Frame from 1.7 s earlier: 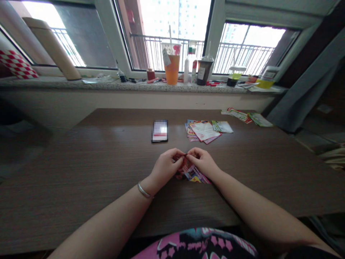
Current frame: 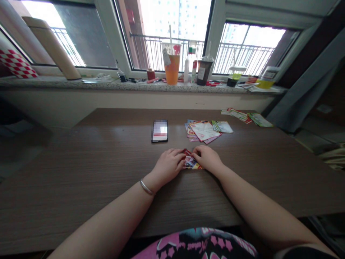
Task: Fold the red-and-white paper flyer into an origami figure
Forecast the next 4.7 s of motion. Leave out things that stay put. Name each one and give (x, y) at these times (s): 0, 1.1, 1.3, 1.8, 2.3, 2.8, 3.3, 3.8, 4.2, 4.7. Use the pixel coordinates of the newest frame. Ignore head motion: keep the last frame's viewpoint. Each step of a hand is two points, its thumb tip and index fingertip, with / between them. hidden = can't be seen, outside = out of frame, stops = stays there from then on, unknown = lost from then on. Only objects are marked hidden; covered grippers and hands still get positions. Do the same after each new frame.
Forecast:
red-and-white paper flyer: (189, 160) (189, 159) (186, 160) (182, 165) (180, 165) (179, 161) (180, 160) (180, 160) (178, 160) (184, 153)
left hand: (185, 160)/(188, 157) (185, 158)/(187, 150) (181, 157)/(184, 150) (180, 155)/(181, 155) (179, 154)/(180, 155) (177, 150)/(177, 152) (177, 151)/(177, 152) (177, 150)/(177, 151) (175, 151)/(174, 144) (183, 162)/(184, 163)
right hand: (193, 154)/(194, 157) (194, 153)/(195, 155) (193, 154)/(193, 156) (190, 157)/(189, 158) (185, 162)/(184, 163) (184, 164)/(182, 164) (185, 166)/(185, 167) (187, 167)/(186, 169) (187, 167)/(185, 169) (189, 162)/(186, 163)

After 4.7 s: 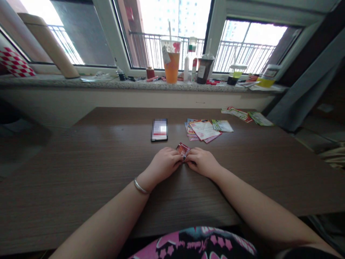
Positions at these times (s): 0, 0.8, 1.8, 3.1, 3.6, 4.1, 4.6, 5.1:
left hand: (182, 162)/(183, 163) (179, 164)/(188, 161) (179, 165)/(186, 162) (179, 166)/(184, 164) (179, 166)/(183, 165) (179, 167)/(184, 164) (184, 165)/(190, 160) (183, 163)/(188, 160)
right hand: (188, 162)/(185, 163) (190, 161)/(187, 163) (194, 160)/(193, 162) (210, 157)/(207, 160) (215, 157)/(213, 160) (194, 162)/(189, 162) (193, 161)/(190, 160) (193, 159)/(191, 160)

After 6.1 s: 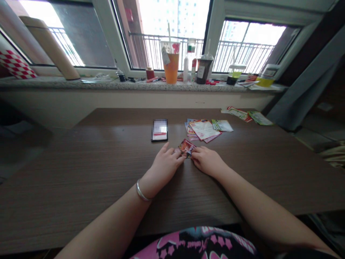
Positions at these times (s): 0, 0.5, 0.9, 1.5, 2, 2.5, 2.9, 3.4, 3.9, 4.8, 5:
red-and-white paper flyer: (186, 149) (186, 150) (186, 151) (186, 151) (186, 151) (184, 151) (183, 152) (184, 153) (184, 153) (184, 155) (185, 158)
left hand: (179, 161)/(186, 157) (174, 160)/(179, 160) (167, 161)/(173, 162) (164, 161)/(170, 165) (160, 163)/(167, 166) (167, 155)/(166, 156) (180, 161)/(184, 155) (179, 162)/(184, 156) (178, 163)/(184, 157) (181, 163)/(180, 147) (179, 161)/(180, 150)
right hand: (193, 159)/(191, 159) (194, 158)/(191, 159) (194, 159)/(192, 160) (194, 159)/(193, 160) (195, 159)/(193, 160) (194, 160)/(192, 161) (193, 161)/(189, 161) (205, 154)/(204, 156) (206, 152)/(206, 151) (197, 158)/(192, 151) (200, 154)/(195, 153)

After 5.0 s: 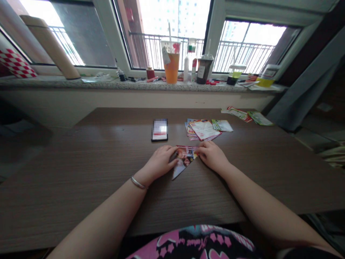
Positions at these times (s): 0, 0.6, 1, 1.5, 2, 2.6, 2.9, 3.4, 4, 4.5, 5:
red-and-white paper flyer: (184, 158) (187, 160) (187, 160) (185, 156) (185, 156) (187, 150) stops
left hand: (178, 160)/(180, 150) (173, 160)/(184, 151) (178, 160)/(180, 156) (181, 162)/(179, 159) (182, 164)/(183, 150) (178, 160)/(173, 138) (178, 161)/(179, 146) (180, 165)/(186, 161) (180, 165)/(182, 160) (185, 172)/(189, 160) (184, 179)/(188, 162)
right hand: (199, 153)/(195, 153) (195, 157)/(194, 154) (192, 163)/(191, 155) (192, 169)/(189, 157) (193, 160)/(194, 160) (200, 151)/(203, 154) (201, 151)/(205, 155) (201, 153)/(205, 151) (200, 158)/(192, 154) (193, 166)/(188, 158) (193, 169)/(189, 161)

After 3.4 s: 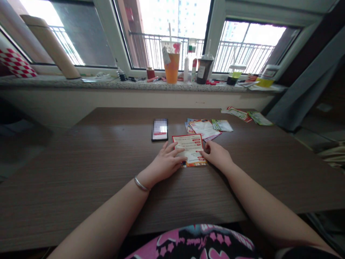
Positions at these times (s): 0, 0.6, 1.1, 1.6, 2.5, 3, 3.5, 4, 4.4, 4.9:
red-and-white paper flyer: (189, 150) (189, 151) (187, 152) (187, 151) (184, 151) (183, 151) stops
left hand: (181, 164)/(187, 160) (181, 163)/(183, 159) (186, 171)/(189, 159) (184, 178)/(189, 160) (185, 172)/(185, 168) (183, 163)/(183, 168) (178, 160)/(177, 163) (176, 158)/(173, 160) (175, 157)/(172, 158) (175, 156)/(172, 158)
right hand: (201, 152)/(205, 151) (200, 157)/(192, 153) (193, 165)/(188, 157) (193, 168)/(189, 160) (191, 167)/(189, 166) (191, 171)/(188, 169) (191, 164)/(189, 161) stops

